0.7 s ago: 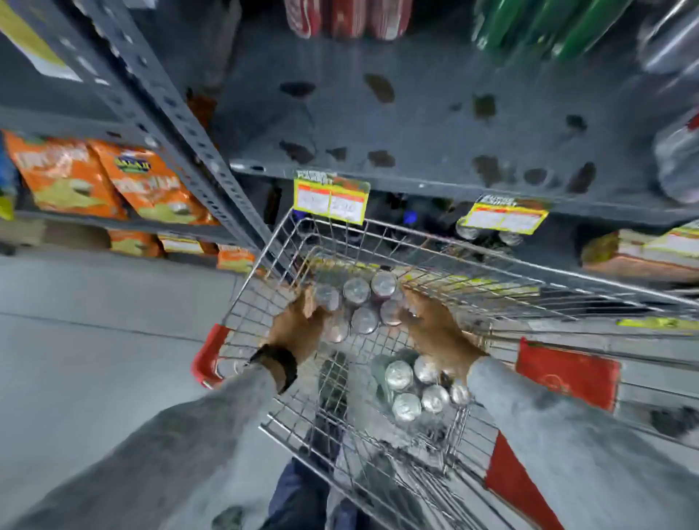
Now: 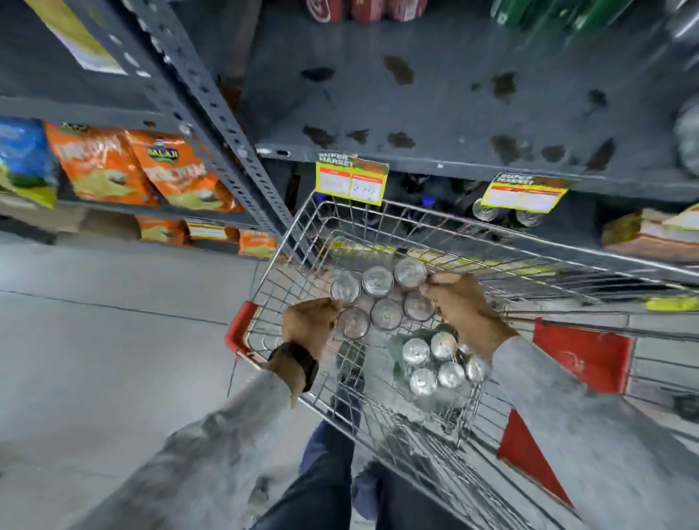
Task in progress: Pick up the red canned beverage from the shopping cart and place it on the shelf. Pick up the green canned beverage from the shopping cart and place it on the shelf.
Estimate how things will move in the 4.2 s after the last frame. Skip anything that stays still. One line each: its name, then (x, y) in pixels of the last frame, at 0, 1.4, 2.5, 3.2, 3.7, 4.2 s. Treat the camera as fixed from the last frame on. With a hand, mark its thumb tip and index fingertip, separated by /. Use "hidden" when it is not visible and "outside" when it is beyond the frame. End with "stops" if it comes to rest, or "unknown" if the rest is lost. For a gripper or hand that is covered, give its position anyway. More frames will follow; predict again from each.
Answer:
six-pack of red Coca-Cola cans: (379, 299) (364, 72) (342, 64) stops
six-pack of green cans: (437, 366) (437, 366) (444, 361) (488, 336) (662, 85) (621, 33)
left hand: (345, 306)/(345, 305) outside/(291, 12) (411, 349)/(403, 354) (418, 320)/(422, 312) (540, 76)/(561, 68) (547, 7)/outside
right hand: (419, 288)/(421, 279) outside (484, 352)/(480, 350) (545, 354)/(552, 348) outside outside/(689, 9)

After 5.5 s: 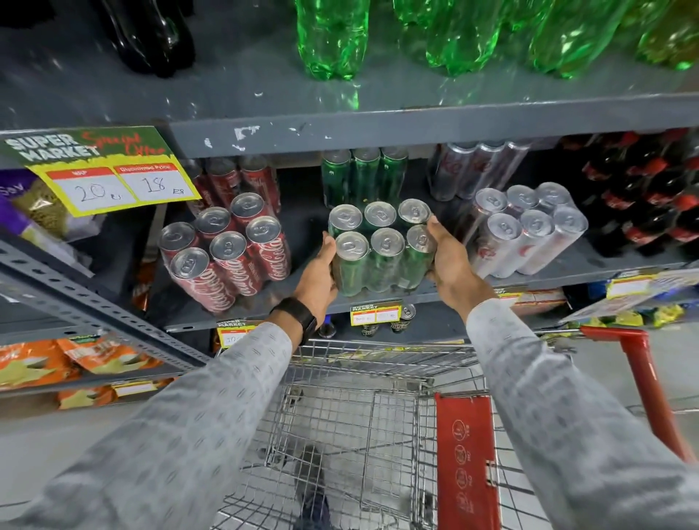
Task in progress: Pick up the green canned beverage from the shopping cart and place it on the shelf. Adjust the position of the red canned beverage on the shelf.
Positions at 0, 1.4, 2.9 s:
six-pack of red Coca-Cola cans: (224, 256) (224, 256) (245, 258)
left hand: (335, 240)/(339, 243) (207, 271)/(190, 239) (161, 265)/(189, 261)
right hand: (427, 217)/(413, 223) (332, 222)/(341, 191) (246, 257)/(262, 245)

